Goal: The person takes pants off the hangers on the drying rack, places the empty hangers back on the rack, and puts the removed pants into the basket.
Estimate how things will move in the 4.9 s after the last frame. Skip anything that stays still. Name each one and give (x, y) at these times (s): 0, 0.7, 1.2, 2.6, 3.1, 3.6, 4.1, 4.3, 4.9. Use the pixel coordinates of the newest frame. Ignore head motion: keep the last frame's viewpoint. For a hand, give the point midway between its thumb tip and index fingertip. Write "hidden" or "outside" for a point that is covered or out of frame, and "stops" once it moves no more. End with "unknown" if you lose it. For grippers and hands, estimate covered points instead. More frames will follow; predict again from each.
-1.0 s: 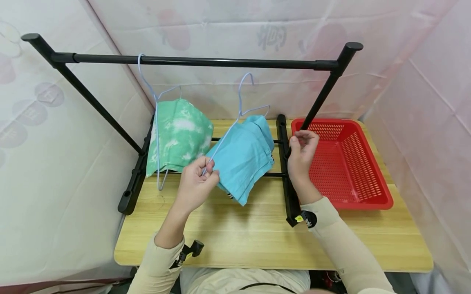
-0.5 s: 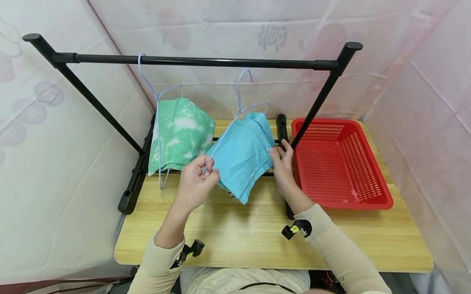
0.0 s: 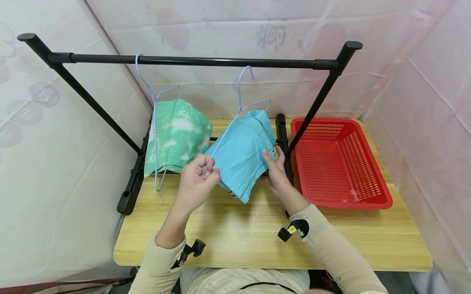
light blue folded pants: (244, 154) (244, 152) (244, 152) (249, 154) (253, 153) (256, 151) (259, 149) stops
left hand: (217, 174) (218, 174) (217, 174) (218, 174) (215, 168) (223, 165) (225, 165) stops
right hand: (276, 147) (265, 152) (263, 153) (266, 151) (270, 146) (273, 141) (275, 138) stops

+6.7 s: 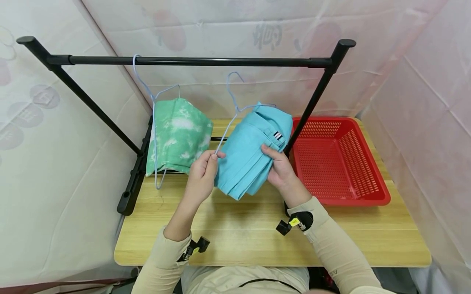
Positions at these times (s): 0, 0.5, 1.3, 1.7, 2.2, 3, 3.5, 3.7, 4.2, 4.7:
pale blue wire hanger: (238, 113) (236, 112) (234, 113) (234, 113) (232, 113) (231, 114) stops

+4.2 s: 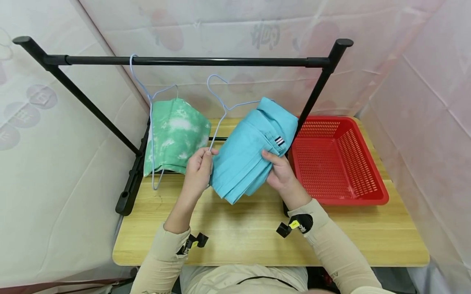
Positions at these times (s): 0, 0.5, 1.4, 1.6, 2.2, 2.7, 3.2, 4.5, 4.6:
light blue folded pants: (252, 150) (254, 150) (254, 149) (254, 149) (253, 149) (253, 147) (256, 145) (261, 140) (261, 140)
right hand: (266, 143) (267, 144) (265, 148) (265, 148) (266, 146) (269, 141) (273, 139) (279, 134) unknown

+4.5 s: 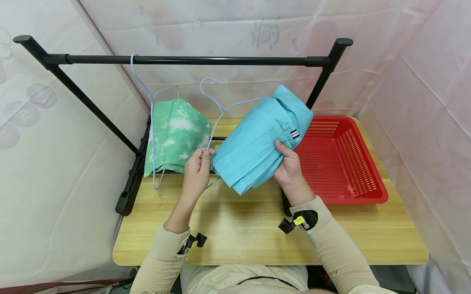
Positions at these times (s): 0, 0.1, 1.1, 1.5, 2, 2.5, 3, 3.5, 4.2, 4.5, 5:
light blue folded pants: (261, 140) (262, 139) (265, 138) (268, 138) (269, 138) (269, 138) (270, 137) (269, 137) (271, 136) stops
left hand: (213, 153) (212, 153) (210, 153) (212, 153) (211, 153) (209, 153) (208, 153) (206, 153) stops

